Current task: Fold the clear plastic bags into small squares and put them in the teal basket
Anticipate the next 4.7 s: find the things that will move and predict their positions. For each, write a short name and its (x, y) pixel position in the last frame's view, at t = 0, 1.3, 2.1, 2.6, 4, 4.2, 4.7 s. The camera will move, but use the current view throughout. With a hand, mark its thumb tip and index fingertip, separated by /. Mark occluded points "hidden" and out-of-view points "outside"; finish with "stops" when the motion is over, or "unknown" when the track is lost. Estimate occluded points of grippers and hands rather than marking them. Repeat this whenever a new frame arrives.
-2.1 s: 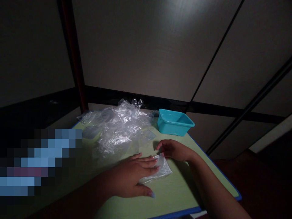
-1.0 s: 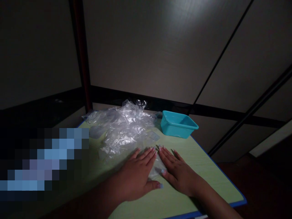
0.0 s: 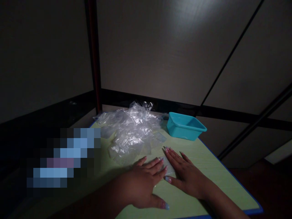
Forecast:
folded clear plastic bag: (168, 168) (168, 169) (170, 165) (174, 166) stops
left hand: (169, 211)/(168, 170) (168, 188)/(172, 169) (172, 188)/(170, 172) (174, 197)/(175, 178) (174, 202)/(175, 177) stops

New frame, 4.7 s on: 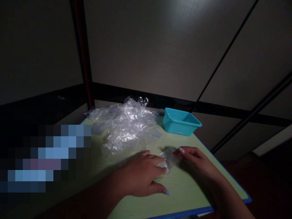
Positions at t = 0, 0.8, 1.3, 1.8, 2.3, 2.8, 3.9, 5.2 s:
folded clear plastic bag: (169, 159) (169, 159) (169, 159) (168, 157) (167, 159) (162, 163) (158, 168) (160, 161)
left hand: (167, 196)/(170, 171) (167, 194)/(170, 171) (168, 197)/(169, 173) (168, 196)/(169, 172) (164, 193)/(167, 177) (164, 193)/(164, 178) (149, 161)/(147, 157) (146, 157)/(148, 154)
right hand: (179, 151)/(175, 157) (178, 153)/(176, 161) (175, 161)/(170, 145) unknown

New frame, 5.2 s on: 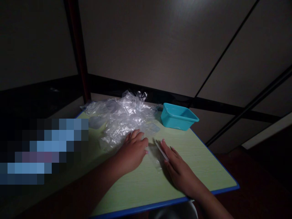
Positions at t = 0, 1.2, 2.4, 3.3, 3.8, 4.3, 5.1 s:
folded clear plastic bag: (158, 154) (164, 152) (161, 156) (161, 156) stops
left hand: (145, 150)/(146, 148) (157, 167)/(155, 153) (159, 169)/(158, 159) (150, 160)/(153, 139) (152, 168)/(157, 159) (153, 168)/(154, 160) (152, 163)/(156, 160)
right hand: (166, 161)/(162, 142) (174, 149)/(172, 141) (161, 165)/(154, 149) (161, 167)/(153, 156) (161, 167)/(154, 156) (171, 154)/(167, 146) (173, 146)/(177, 147)

